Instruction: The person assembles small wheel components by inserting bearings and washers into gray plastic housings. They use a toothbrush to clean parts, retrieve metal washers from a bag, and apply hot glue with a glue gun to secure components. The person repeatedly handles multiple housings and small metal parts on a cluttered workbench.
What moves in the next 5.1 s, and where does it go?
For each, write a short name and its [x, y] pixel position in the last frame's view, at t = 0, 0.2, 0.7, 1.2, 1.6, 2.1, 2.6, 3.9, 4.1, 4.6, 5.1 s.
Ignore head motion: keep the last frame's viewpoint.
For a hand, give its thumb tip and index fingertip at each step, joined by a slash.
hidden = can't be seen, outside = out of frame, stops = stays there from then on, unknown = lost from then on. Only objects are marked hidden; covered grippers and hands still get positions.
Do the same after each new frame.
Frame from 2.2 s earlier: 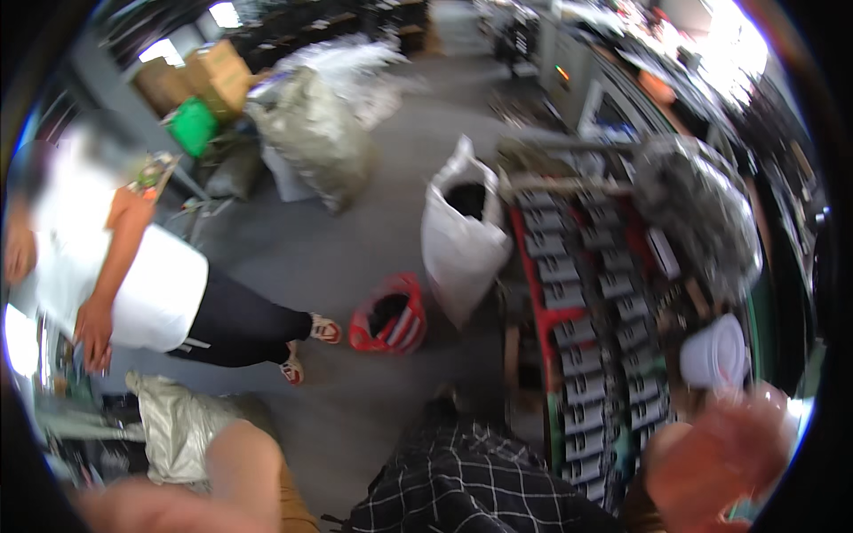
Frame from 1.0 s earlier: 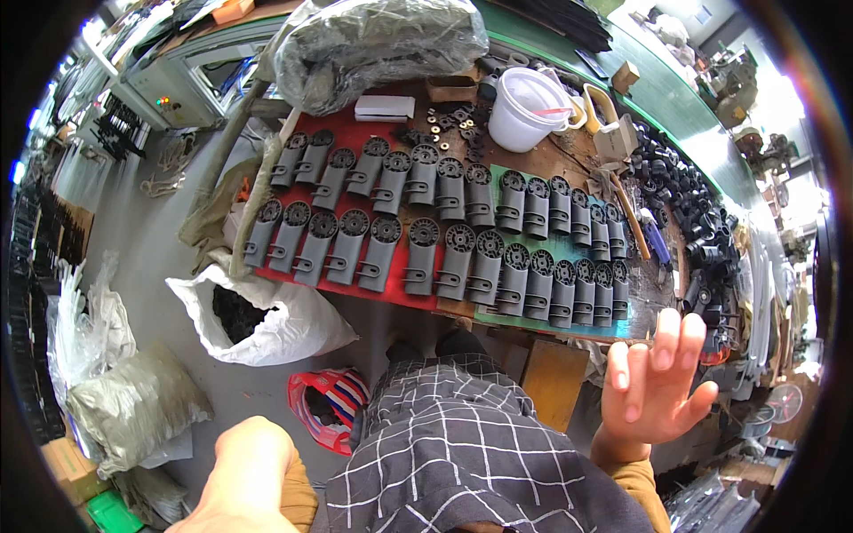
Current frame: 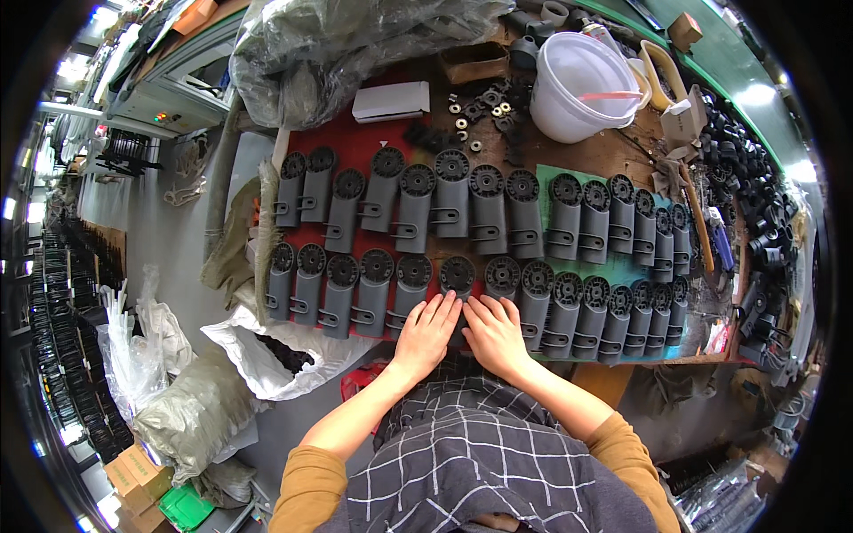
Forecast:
small black toothed disc: hidden hidden hidden hidden hidden hidden hidden [419, 130] [430, 165] [505, 314] [506, 284]
left hand: [442, 337]/[457, 300] [444, 346]/[453, 306] [456, 319]/[456, 284] [455, 338]/[457, 300] [449, 359]/[461, 298] [474, 359]/[500, 300] [464, 307]/[453, 276] [429, 300]/[415, 284] [440, 272]/[438, 262] [502, 322]/[501, 319] [479, 342]/[476, 342]
right hand: [468, 330]/[468, 304] [470, 317]/[471, 293] [468, 307]/[470, 283] [473, 313]/[473, 290] [494, 333]/[507, 298] [525, 333]/[542, 298] [523, 154]/[524, 142] [419, 129]/[433, 123] [448, 168]/[456, 164] [521, 339]/[513, 319] [511, 303]/[513, 299]

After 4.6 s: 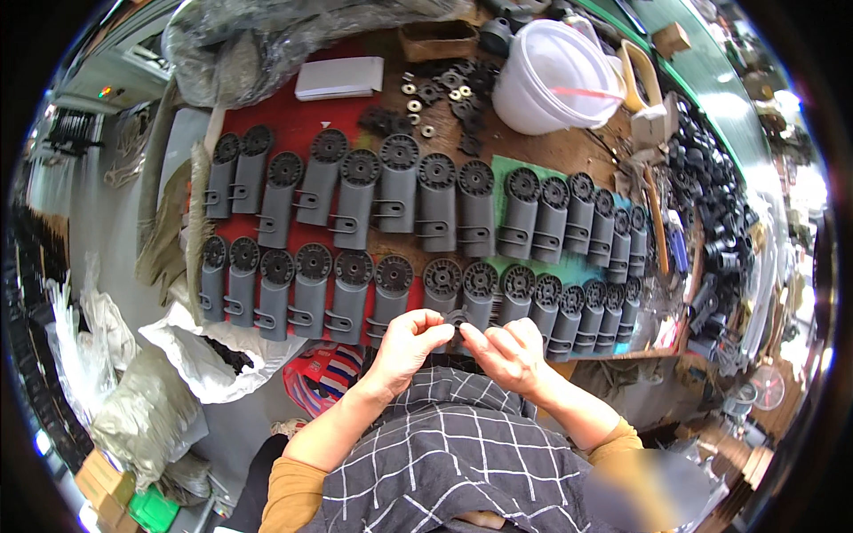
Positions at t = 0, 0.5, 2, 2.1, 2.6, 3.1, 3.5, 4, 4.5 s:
small black toothed disc: [454, 322] [454, 283] [443, 277] stops
bunch of black toothed discs: [384, 121] [384, 121] [385, 119] [383, 124] [393, 126] [393, 124] [384, 128] [384, 238] [460, 324]
left hand: [450, 327]/[449, 323] [424, 343]/[421, 341] [359, 316]/[360, 310] [363, 314]/[365, 309] [357, 317]/[360, 313] [361, 329]/[363, 323] [365, 330]/[366, 323] [343, 245]/[404, 238] [446, 298]/[465, 299]
right hand: [470, 344]/[462, 325] [458, 300]/[460, 296] [422, 132]/[371, 110] [422, 130]/[374, 113] [426, 132]/[385, 114] [422, 135]/[384, 118] [407, 139]/[377, 125] [412, 246]/[381, 219] [461, 342]/[475, 323]

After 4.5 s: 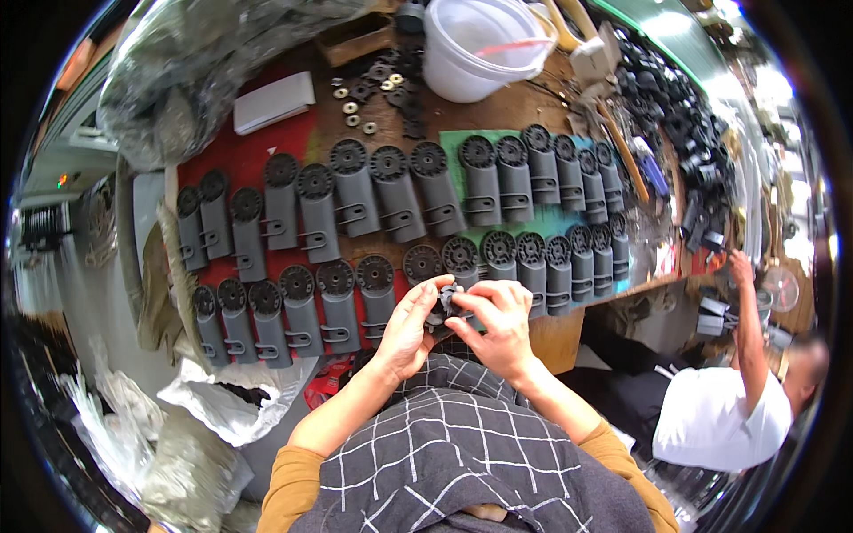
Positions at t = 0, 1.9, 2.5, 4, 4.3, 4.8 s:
bunch of black toothed discs: [446, 305] [406, 313] [420, 309] [446, 311] [446, 303] [473, 306]
left hand: [428, 284]/[448, 279] [388, 286]/[409, 284] [400, 278]/[424, 274] [428, 275]/[448, 277] [426, 264]/[451, 266] [454, 264]/[477, 271]
right hand: [455, 322]/[463, 300] [470, 269]/[464, 246] [439, 297]/[445, 278] [499, 264]/[499, 244] [488, 268]/[493, 249] [495, 291]/[500, 286]

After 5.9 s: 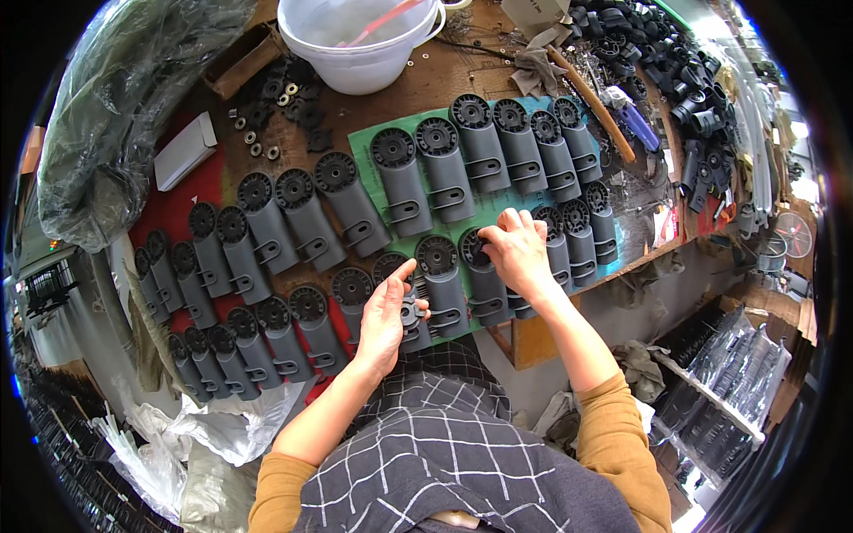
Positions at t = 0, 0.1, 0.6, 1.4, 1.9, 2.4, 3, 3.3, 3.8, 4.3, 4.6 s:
bunch of black toothed discs: [411, 313] [410, 313] [409, 318] [438, 304] [454, 304] [460, 298] [456, 303] [468, 293] [545, 243] hidden hidden
left hand: [391, 275]/[412, 263] [390, 277]/[411, 265] [386, 280]/[408, 268] [411, 272]/[436, 254] [427, 255]/[447, 248] [434, 255]/[451, 247] [427, 263]/[445, 249] [432, 250]/[457, 240] [464, 236]/[476, 234] [446, 236]/[461, 237] [432, 240]/[450, 237]
right hand: [487, 249]/[483, 234] [489, 254]/[485, 235] [483, 282]/[483, 260] [437, 324]/[443, 307] [519, 245]/[521, 235] [516, 262]/[507, 236] [517, 259]/[511, 235] [494, 292]/[495, 264] [548, 252]/[552, 244] [544, 238]/[548, 211] [545, 244]/[541, 216]

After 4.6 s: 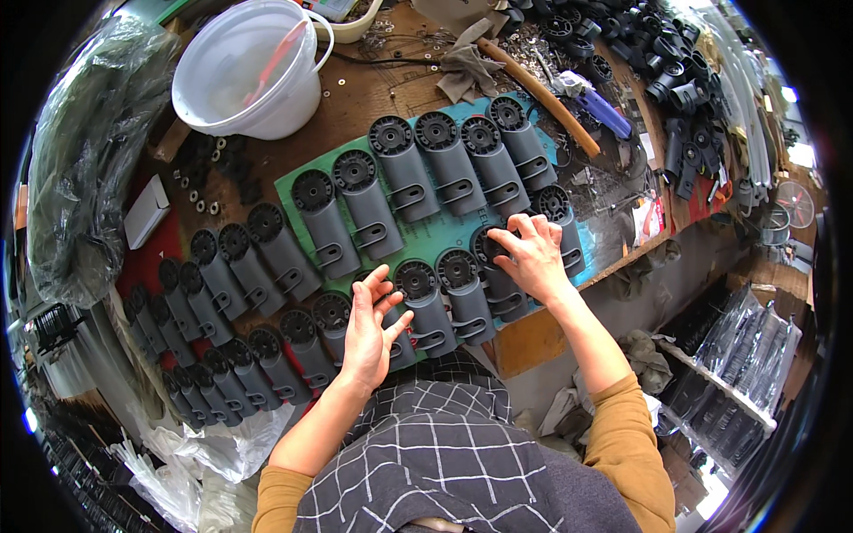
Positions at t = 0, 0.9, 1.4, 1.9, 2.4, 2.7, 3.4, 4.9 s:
pink toothbrush: [276, 61] [276, 61] [276, 61] [276, 61] [276, 61] [276, 61] [270, 59] [231, 303]
small black toothed disc: hidden hidden hidden [287, 173] [255, 240] [257, 262] [227, 287] [197, 310]
small black toothed disc: hidden hidden hidden [272, 185] [252, 247] [256, 269] [223, 293] [197, 319]
left hand: [356, 281]/[386, 270] [282, 323]/[293, 308] [242, 320]/[240, 310] [275, 189]/[258, 186] [255, 266]/[251, 245] [271, 275]/[264, 258] [231, 293]/[221, 285] [205, 304]/[182, 301]
right hand: [500, 260]/[491, 232] [387, 211]/[381, 191] [268, 165]/[265, 154] [291, 173]/[299, 165] [267, 244]/[266, 228] [266, 265]/[252, 247] [296, 50]/[303, 48] [301, 305]/[262, 279]

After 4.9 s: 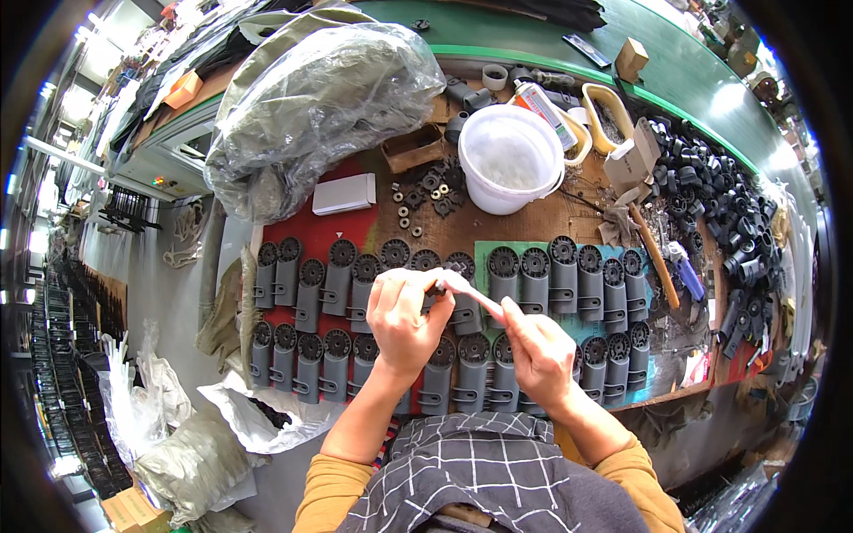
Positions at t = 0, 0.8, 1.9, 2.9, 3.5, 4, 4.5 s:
pink toothbrush: [480, 297] [484, 275] [467, 303] [528, 172] stops
small black toothed disc: [437, 289] [442, 286] [441, 284] [435, 284] [518, 323] [612, 362] [613, 357]
small black toothed disc: [432, 294] [441, 294] [427, 298] [425, 290] [508, 321] [486, 358] [491, 360]
left hand: [442, 289]/[435, 276] [417, 285]/[432, 288] [439, 298]/[419, 263] [436, 295]/[412, 264] [510, 334]/[500, 303] [487, 362]/[482, 340] [492, 367]/[485, 345]
right hand: [514, 322]/[512, 294] [514, 312]/[513, 285] [502, 324]/[501, 301] [550, 194]/[549, 187] [524, 336]/[524, 330] [604, 363]/[612, 367] [608, 357]/[614, 353]

